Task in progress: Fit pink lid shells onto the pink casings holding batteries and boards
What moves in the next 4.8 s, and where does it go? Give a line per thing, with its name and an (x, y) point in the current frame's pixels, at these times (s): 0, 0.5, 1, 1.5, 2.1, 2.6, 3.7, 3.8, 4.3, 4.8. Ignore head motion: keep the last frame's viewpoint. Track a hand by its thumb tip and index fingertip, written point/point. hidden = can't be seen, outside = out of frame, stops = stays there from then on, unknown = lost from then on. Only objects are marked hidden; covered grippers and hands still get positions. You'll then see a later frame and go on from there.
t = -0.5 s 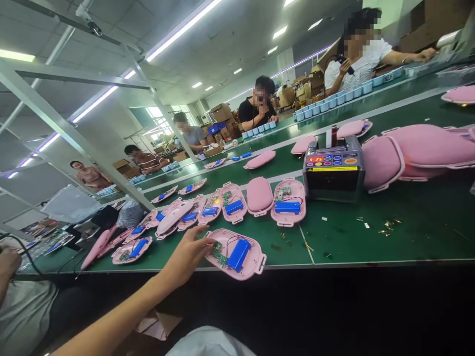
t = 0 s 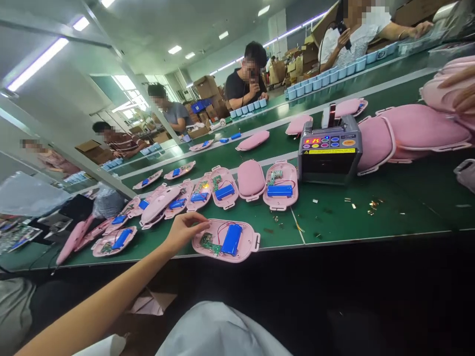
pink casing with blue battery and circuit board: (225, 240) (211, 234) stops
pink lid shell with red wire: hidden (233, 249) (205, 208) (196, 214) (215, 207) (208, 199) (201, 201) (203, 198) (201, 202) (198, 206)
left hand: (211, 225)/(206, 226) (199, 220)/(203, 223) (187, 211)/(187, 207) (194, 213)/(196, 205) (202, 211)/(209, 201) (199, 207)/(207, 200) (194, 210)/(196, 199) (194, 206)/(201, 199) (198, 207)/(206, 197) (196, 210)/(200, 203)

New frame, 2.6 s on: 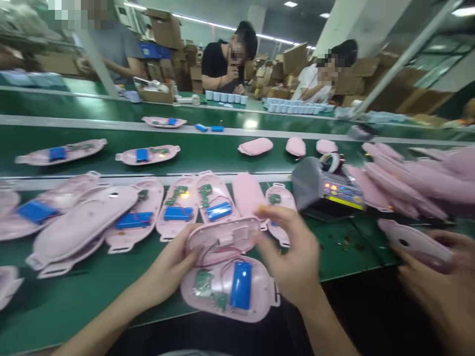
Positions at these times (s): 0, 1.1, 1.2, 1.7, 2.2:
pink lid shell with red wire: (224, 238) (211, 240) (225, 242) (207, 240) (195, 242)
left hand: (200, 245)/(205, 229) (190, 251)/(189, 228) (201, 249)/(203, 232) (200, 245)/(208, 228) (191, 249)/(199, 237)
right hand: (256, 228)/(259, 213) (257, 269)/(255, 237) (250, 254)/(252, 223) (212, 234)/(202, 217) (200, 232)/(201, 240)

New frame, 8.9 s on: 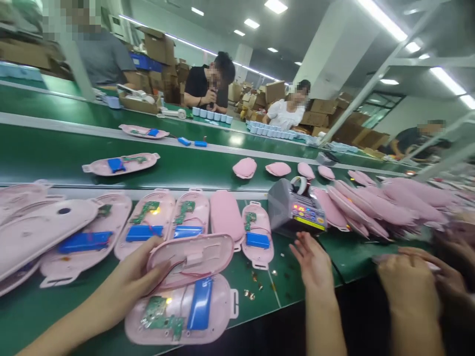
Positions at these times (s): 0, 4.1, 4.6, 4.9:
pink casing with blue battery and circuit board: (182, 310) (227, 344) (214, 332) (209, 339)
left hand: (179, 259)/(179, 251) outside (201, 313)/(193, 306) (204, 299)/(200, 296)
right hand: (307, 234)/(304, 237) outside/(341, 349) unknown

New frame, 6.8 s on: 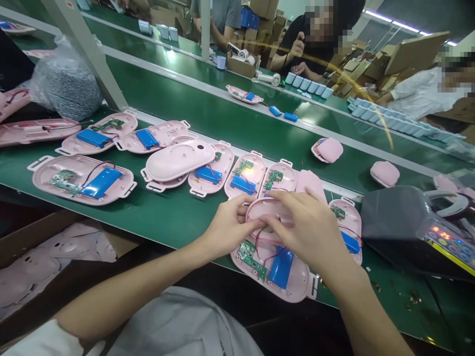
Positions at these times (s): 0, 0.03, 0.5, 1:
pink lid shell with red wire: (267, 220) (267, 219) (276, 216) (282, 214)
left hand: (272, 223)/(264, 209) (271, 223)/(264, 209) (265, 212)/(260, 209) (273, 210)/(269, 205)
right hand: (269, 217)/(273, 201) (268, 216)/(272, 204) (378, 233)/(366, 232) outside

